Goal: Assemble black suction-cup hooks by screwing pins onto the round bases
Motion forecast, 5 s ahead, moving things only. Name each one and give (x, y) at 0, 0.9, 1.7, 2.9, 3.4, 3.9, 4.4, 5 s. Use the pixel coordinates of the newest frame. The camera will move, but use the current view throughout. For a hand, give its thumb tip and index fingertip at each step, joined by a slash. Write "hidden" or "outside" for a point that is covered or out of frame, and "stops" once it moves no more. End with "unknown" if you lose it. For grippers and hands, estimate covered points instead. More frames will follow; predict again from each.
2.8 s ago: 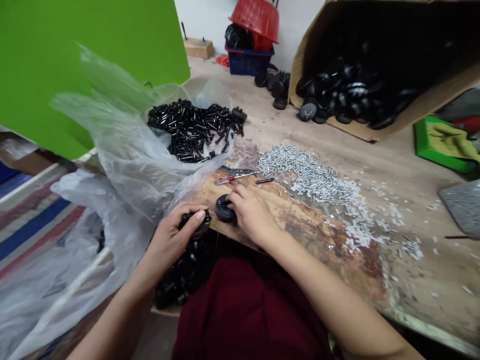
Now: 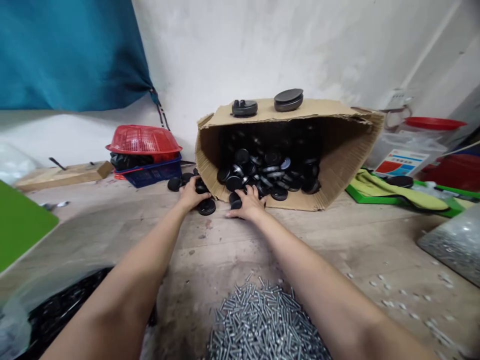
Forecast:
left hand: (211, 194)/(202, 179) (241, 247)/(235, 223) unknown
right hand: (226, 215)/(235, 192) (243, 246)/(245, 225) unknown

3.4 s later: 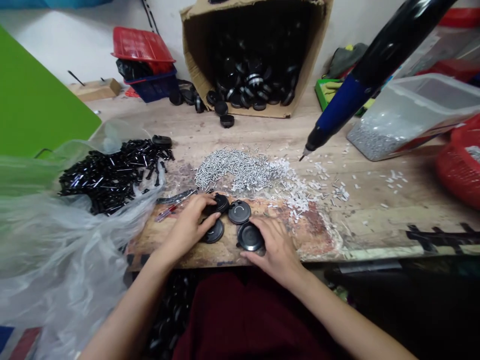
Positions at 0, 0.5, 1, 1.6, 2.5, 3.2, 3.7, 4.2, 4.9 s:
black round base: (251, 237) (261, 235) stops
handful of black pins: hidden hidden hidden hidden (117, 197) (118, 193) (104, 189) (78, 148) (192, 196)
left hand: (217, 214)/(217, 206) (221, 213)/(221, 212) (207, 205)/(210, 203) (153, 199)/(155, 197) (115, 217)/(108, 197) (124, 204)/(113, 182) (112, 198)/(107, 182) (84, 159)/(75, 137) (193, 205)/(196, 185)
right hand: (243, 253)/(249, 221) (274, 225)/(255, 237) (255, 232)/(253, 222) (219, 205)/(217, 201) (121, 192)/(126, 184) (130, 205)/(121, 187) (99, 193)/(107, 190) (92, 163)/(83, 143) (200, 198)/(192, 193)

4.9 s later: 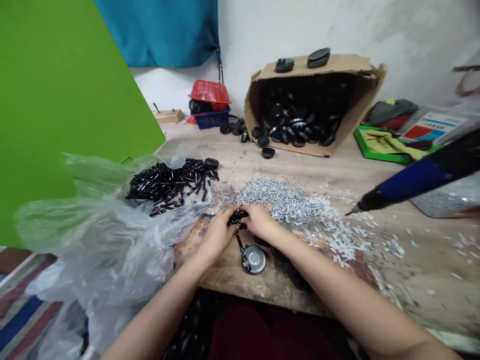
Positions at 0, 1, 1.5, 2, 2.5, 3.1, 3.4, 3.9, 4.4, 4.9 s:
black round base: (300, 279) (300, 279) (300, 279) (300, 279) (300, 279) (300, 279) (300, 279) (294, 271) (295, 280) (293, 280)
black pin: hidden hidden (303, 240) (310, 249) (313, 240) (330, 257) (331, 263) (298, 259) (301, 270) (311, 274)
left hand: (237, 226)/(242, 207) (252, 216)/(255, 210) (303, 251)/(308, 243) (318, 256)/(313, 248) (320, 248)/(312, 240) (328, 263)/(321, 256) (329, 263)/(328, 256) (299, 266)/(294, 257) (305, 280)/(303, 273) (305, 278)/(307, 273)
right hand: (244, 220)/(236, 214) (258, 210)/(254, 211) (306, 243)/(300, 247) (342, 242)/(334, 243) (330, 245)/(326, 244) (343, 258)/(334, 257) (334, 255)/(337, 252) (309, 286)/(294, 277) (309, 267)/(303, 262) (313, 280)/(306, 269)

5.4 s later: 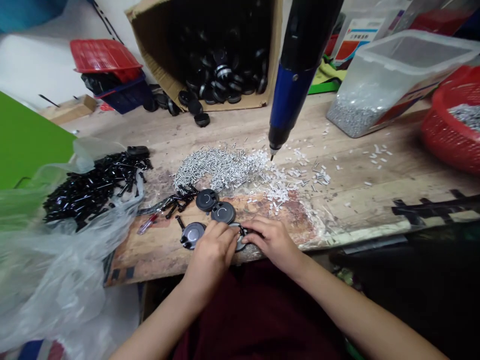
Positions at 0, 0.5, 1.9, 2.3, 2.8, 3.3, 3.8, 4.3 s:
black round base: (239, 239) (238, 237) (229, 257) (230, 255) (237, 219) (247, 209) stops
black pin: (242, 231) (243, 231) (221, 245) (220, 244) (234, 226) (252, 216) (251, 214) (257, 216)
left hand: (238, 237)/(243, 234) (237, 243)/(242, 233) (221, 253)/(225, 242) (218, 252)/(222, 240) (224, 225)/(224, 217) (229, 178)/(229, 182) (231, 180)/(229, 183) (239, 198)/(237, 198)
right hand: (242, 237)/(237, 231) (242, 237)/(237, 231) (225, 282)/(217, 239) (224, 282)/(218, 235) (241, 226)/(238, 204) (254, 206)/(250, 193) (252, 204)/(253, 190) (254, 207)/(254, 192)

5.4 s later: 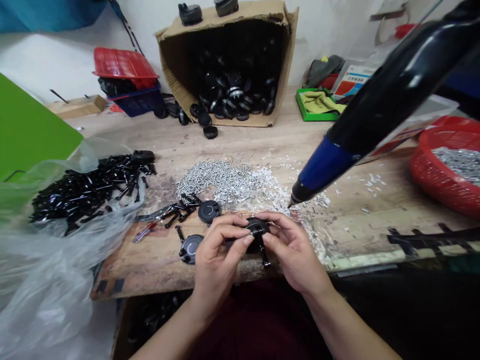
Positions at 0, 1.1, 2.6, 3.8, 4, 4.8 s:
black round base: (255, 236) (248, 237) (249, 245) (270, 242) (269, 242) (259, 242)
black pin: (263, 252) (257, 246) (251, 248) (288, 253) (289, 248) (264, 259)
left hand: (247, 238)/(248, 235) (240, 238)/(244, 236) (237, 241)/(239, 238) (232, 246)/(237, 247) (230, 248)/(238, 247) (250, 244)/(252, 243)
right hand: (260, 235)/(259, 217) (254, 235)/(254, 218) (254, 241)/(249, 227) (282, 240)/(279, 222) (281, 239)/(275, 223) (266, 243)/(267, 225)

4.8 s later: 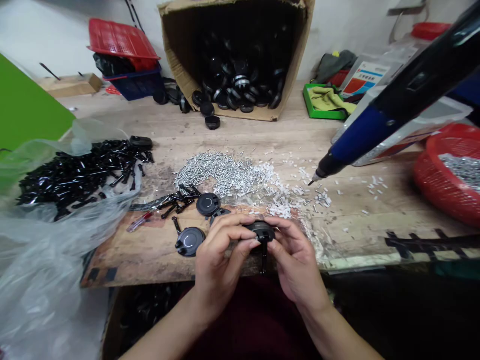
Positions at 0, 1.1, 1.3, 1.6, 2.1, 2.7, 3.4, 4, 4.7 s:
black round base: (260, 238) (258, 239) (258, 239) (258, 239) (252, 243) (232, 226) (228, 225) (229, 236) (234, 239)
black pin: (264, 256) (266, 256) (264, 256) (267, 251) (263, 244) (226, 210) (222, 211) (224, 218) (230, 223)
left hand: (250, 240)/(254, 239) (249, 247)/(260, 242) (248, 246)/(258, 238) (247, 246)/(257, 233) (261, 261)/(260, 228) (230, 224)/(237, 219) (232, 222)/(236, 216) (239, 241)/(235, 218) (250, 255)/(237, 219)
right hand: (267, 239)/(268, 222) (264, 238)/(266, 220) (264, 238)/(265, 220) (264, 238)/(263, 219) (265, 240)/(267, 227) (259, 201)/(254, 203) (253, 189)/(247, 195) (246, 232)/(257, 231) (248, 229)/(246, 233)

